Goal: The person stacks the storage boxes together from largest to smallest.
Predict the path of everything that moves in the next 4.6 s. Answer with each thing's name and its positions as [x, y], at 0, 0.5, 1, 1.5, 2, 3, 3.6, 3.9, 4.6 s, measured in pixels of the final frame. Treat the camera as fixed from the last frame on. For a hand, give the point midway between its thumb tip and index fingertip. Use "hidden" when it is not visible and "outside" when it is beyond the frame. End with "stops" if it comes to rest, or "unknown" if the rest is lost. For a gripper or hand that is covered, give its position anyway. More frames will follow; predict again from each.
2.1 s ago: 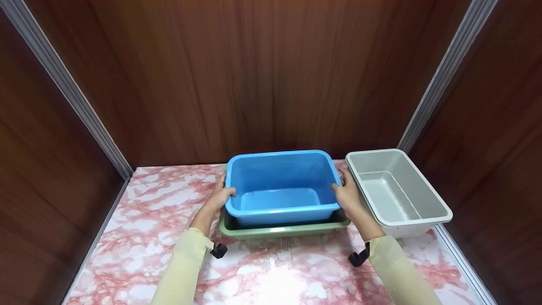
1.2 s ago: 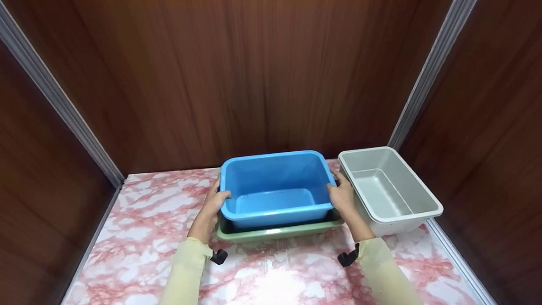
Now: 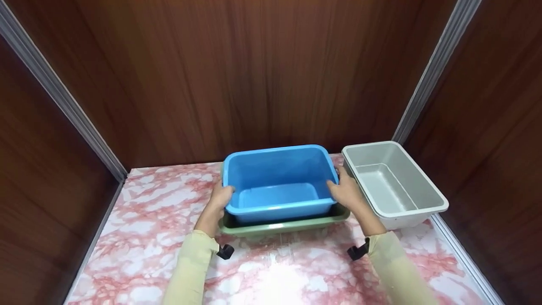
white plastic storage box: [393, 183] [393, 183] [393, 183] [393, 183] [393, 183] [393, 182] [387, 184] [386, 183] [381, 185]
right hand: [337, 169] [345, 176] [378, 177] [428, 184] [453, 189] [442, 197] [437, 197] stops

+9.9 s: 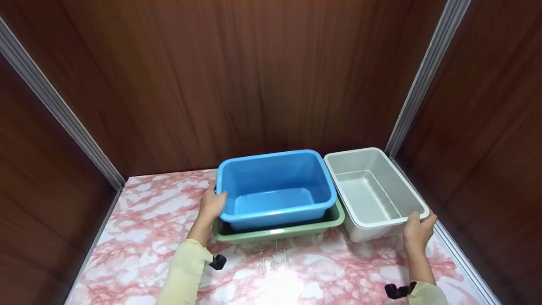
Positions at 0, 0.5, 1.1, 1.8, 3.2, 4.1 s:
left hand: [225, 184] [223, 176] [275, 160] [320, 156] [353, 164] [352, 163]
right hand: [426, 208] [424, 209] [423, 207] [410, 213] [419, 219] [422, 225]

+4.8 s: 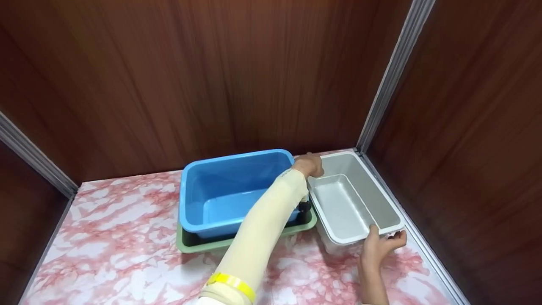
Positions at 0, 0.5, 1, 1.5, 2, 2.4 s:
white plastic storage box: [351, 198] [354, 197] [368, 190] [380, 181] [388, 169] [387, 161]
left hand: [322, 163] [323, 162] [332, 150] [334, 138] [327, 126] [321, 125]
right hand: [391, 224] [391, 221] [412, 217] [429, 207] [453, 185] [457, 177]

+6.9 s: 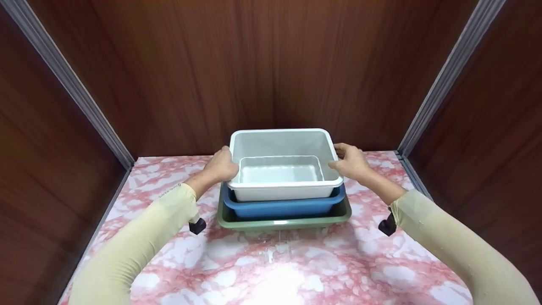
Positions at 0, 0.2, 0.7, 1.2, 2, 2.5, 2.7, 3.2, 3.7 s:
left hand: [235, 154] [234, 156] [239, 160] [240, 162] stops
right hand: [335, 152] [332, 153] [333, 155] [334, 158] [335, 164] stops

